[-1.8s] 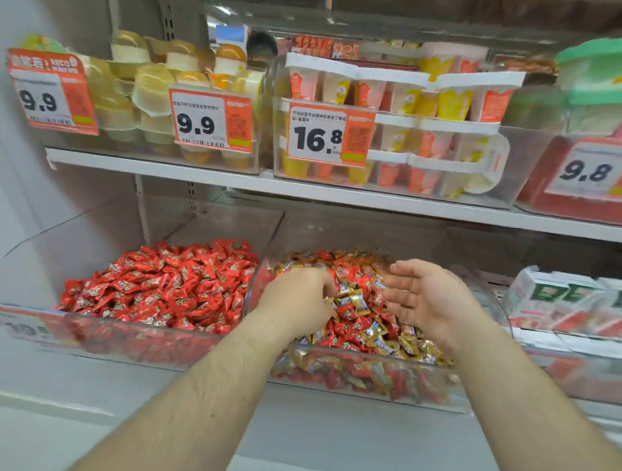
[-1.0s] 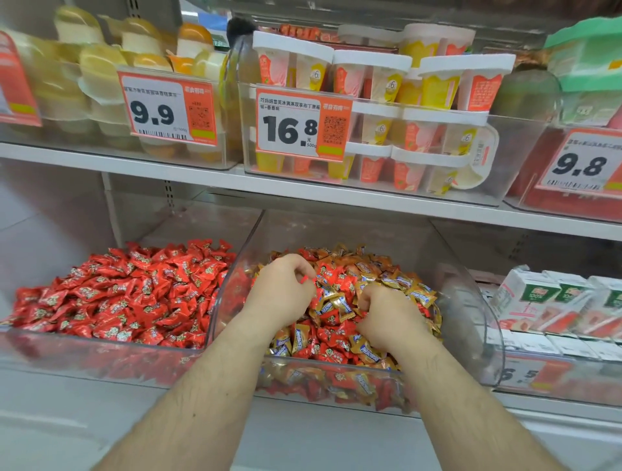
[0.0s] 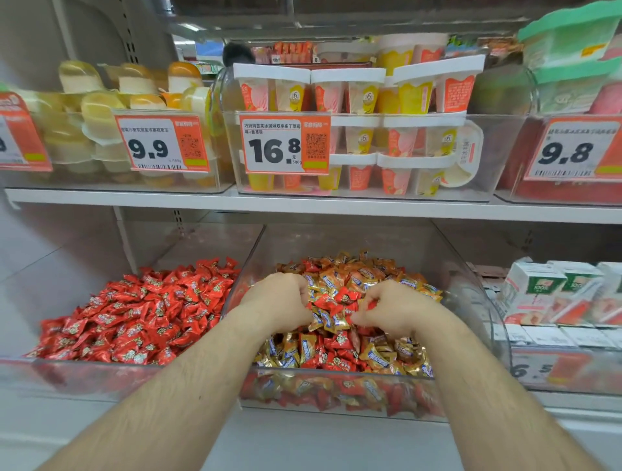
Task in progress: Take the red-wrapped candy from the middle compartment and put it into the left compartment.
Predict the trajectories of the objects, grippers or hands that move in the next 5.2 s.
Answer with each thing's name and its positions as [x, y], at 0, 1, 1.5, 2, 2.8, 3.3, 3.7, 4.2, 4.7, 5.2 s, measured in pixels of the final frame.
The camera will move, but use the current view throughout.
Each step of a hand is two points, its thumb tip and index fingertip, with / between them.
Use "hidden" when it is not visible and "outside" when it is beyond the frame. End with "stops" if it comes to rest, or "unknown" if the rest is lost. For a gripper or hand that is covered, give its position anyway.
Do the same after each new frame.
bunch of red-wrapped candies: [367, 305] [361, 288] [391, 285] [338, 306] hidden hidden hidden hidden hidden hidden
bunch of red-wrapped candies: hidden hidden [343, 294] [226, 271] hidden hidden hidden hidden hidden hidden
left hand: [305, 313]/[302, 307] [314, 284]/[320, 285] [338, 293]/[323, 305] [221, 262]/[216, 284] [156, 318]/[177, 271] [285, 302]/[308, 292] [329, 341]/[358, 322] [310, 316]/[328, 318] [289, 320]/[297, 303] [297, 306]/[314, 319]
right hand: [349, 313]/[369, 319] [363, 270]/[368, 287] [381, 263]/[374, 264] [316, 283]/[316, 288] [195, 252]/[215, 261] [354, 251]/[340, 262] [400, 300]/[399, 312] [373, 344]/[383, 354] [380, 307]/[371, 315] [370, 313]/[350, 303]

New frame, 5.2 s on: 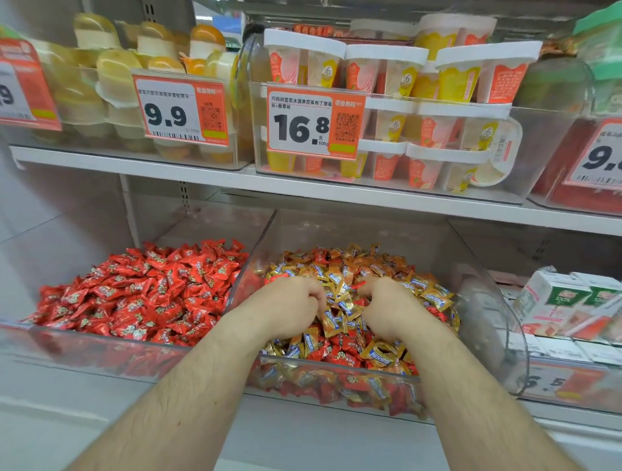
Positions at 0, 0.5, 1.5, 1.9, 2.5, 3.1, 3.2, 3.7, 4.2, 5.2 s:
bunch of red-wrapped candies: hidden hidden [204, 249] [149, 273] hidden hidden hidden hidden hidden hidden
bunch of red-wrapped candies: hidden hidden [269, 287] [168, 263] hidden hidden hidden hidden hidden hidden
left hand: [306, 295]/[322, 310] [295, 338]/[304, 338] [196, 252]/[198, 261] [161, 276]/[167, 256] [243, 289]/[239, 260] [239, 298]/[246, 263] [239, 296]/[244, 260] [277, 293]/[301, 257] [312, 316]/[333, 303] [317, 302]/[326, 282]
right hand: [379, 309]/[358, 298] [362, 323]/[346, 322] [279, 268]/[278, 284] [176, 242]/[178, 261] [292, 290]/[284, 298] [308, 353]/[299, 355] [322, 349]/[315, 352] [374, 349]/[372, 330] [418, 324]/[420, 319] [436, 299]/[414, 284]

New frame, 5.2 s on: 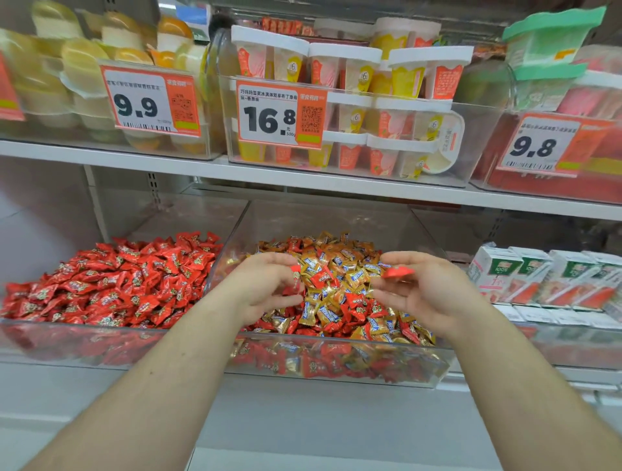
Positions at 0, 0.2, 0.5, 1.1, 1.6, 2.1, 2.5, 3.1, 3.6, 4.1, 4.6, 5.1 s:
bunch of red-wrapped candies: [294, 277] [282, 282] [286, 280] [294, 275] [301, 271] [270, 261] [240, 251] [186, 233] [149, 259] hidden hidden hidden
bunch of red-wrapped candies: [397, 273] [393, 281] [395, 284] [399, 292] [398, 280] [396, 269] [405, 282] [307, 279] [171, 273] hidden hidden hidden
left hand: [291, 284]/[299, 265] [294, 262]/[296, 257] [290, 331]/[285, 320] [302, 317]/[300, 303] [304, 259]/[319, 256] [354, 312]/[359, 301] [358, 320]/[361, 299] [209, 227]/[185, 237] [164, 279]/[153, 237] [212, 266]/[229, 241] [264, 305]/[293, 303] [262, 304]/[276, 306]
right hand: [396, 274]/[378, 262] [398, 255]/[379, 261] [365, 302]/[375, 295] [387, 282]/[372, 270] [337, 308]/[363, 303] [392, 254]/[386, 259] [395, 262]/[384, 256] [290, 253]/[282, 273] [164, 213]/[188, 231] [294, 215]/[280, 226] [381, 294]/[380, 306] [402, 329]/[398, 321]

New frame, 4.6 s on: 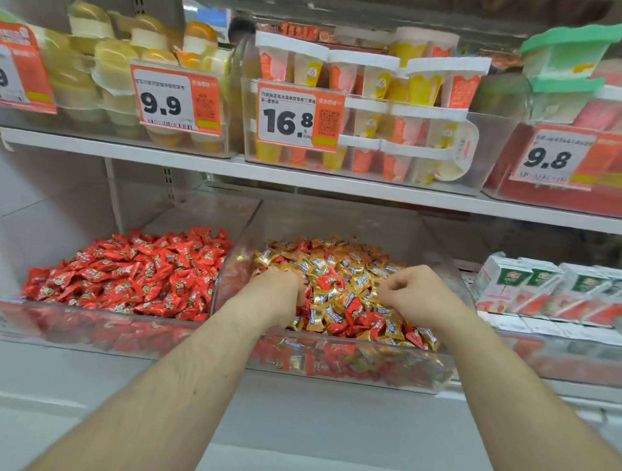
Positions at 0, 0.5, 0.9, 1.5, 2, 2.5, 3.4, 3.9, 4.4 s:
bunch of red-wrapped candies: hidden hidden [395, 306] [353, 307] [415, 273] [411, 275] [405, 280] [315, 274] [193, 239]
bunch of red-wrapped candies: hidden hidden hidden hidden hidden [316, 265] [348, 290] [218, 246] hidden
left hand: [272, 302]/[300, 302] [270, 302]/[283, 304] [308, 297]/[318, 289] [310, 287]/[330, 273] [337, 300]/[342, 298] [318, 256]/[328, 258] [347, 290]/[342, 298] [220, 233]/[227, 236] [135, 261]/[145, 233]
right hand: [388, 297]/[387, 309] [407, 334]/[403, 326] [399, 293]/[389, 302] [347, 315]/[360, 304] [406, 249]/[403, 268] [385, 311]/[382, 316] [399, 274]/[403, 274] [310, 268]/[291, 257] [177, 198]/[192, 219]

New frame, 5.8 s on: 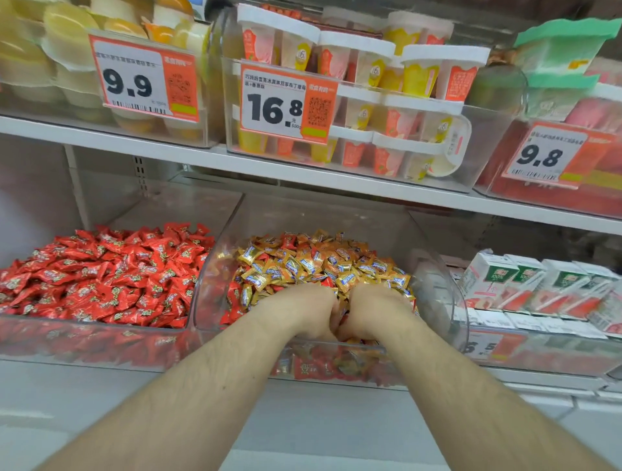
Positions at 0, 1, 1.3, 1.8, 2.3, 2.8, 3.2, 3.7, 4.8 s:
bunch of red-wrapped candies: hidden [403, 280] hidden hidden hidden hidden [392, 288] [381, 277] [163, 239]
bunch of red-wrapped candies: hidden hidden hidden [302, 273] [306, 292] [323, 321] hidden hidden [79, 249]
left hand: [336, 341]/[332, 337] [337, 317]/[364, 308] [334, 319]/[352, 314] [310, 253]/[315, 262] [317, 298]/[318, 302] [336, 356]/[338, 344] [315, 353]/[320, 353] [314, 338]/[325, 343] [95, 256]/[87, 261]
right hand: [339, 332]/[358, 321] [392, 259]/[389, 271] [365, 311]/[381, 315] [379, 316]/[365, 314] [368, 286]/[350, 282] [361, 296]/[370, 301] [377, 276]/[377, 278] [368, 264]/[363, 267] [143, 239]/[148, 246]

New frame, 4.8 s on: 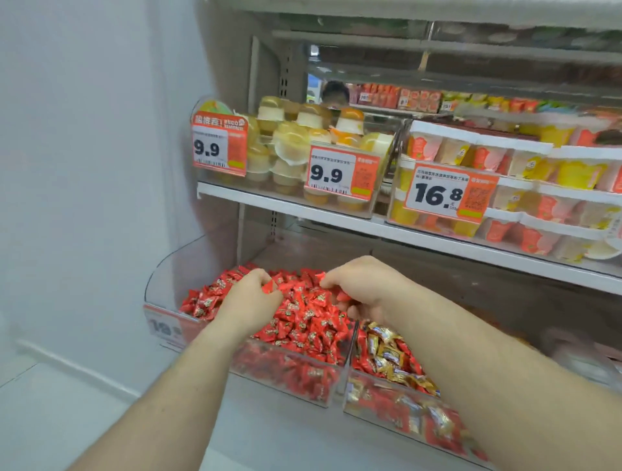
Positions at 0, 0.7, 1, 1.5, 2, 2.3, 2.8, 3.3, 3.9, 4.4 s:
left hand: [277, 293]/[273, 296] [300, 300]/[306, 293] [292, 293]/[308, 269] [435, 363]/[452, 368] [443, 363]/[434, 378] [420, 332]/[419, 335] [394, 341]/[423, 347] [393, 379]/[409, 358] [421, 348]/[435, 342] [464, 412]/[454, 394]
right hand: [322, 286]/[324, 292] [311, 287]/[310, 295] [326, 278]/[334, 275] [507, 365]/[522, 381] [461, 355]/[475, 378] [456, 313]/[450, 331] [501, 399]/[489, 403] [465, 402]/[449, 401] [513, 390]/[538, 383] [558, 374]/[529, 362]

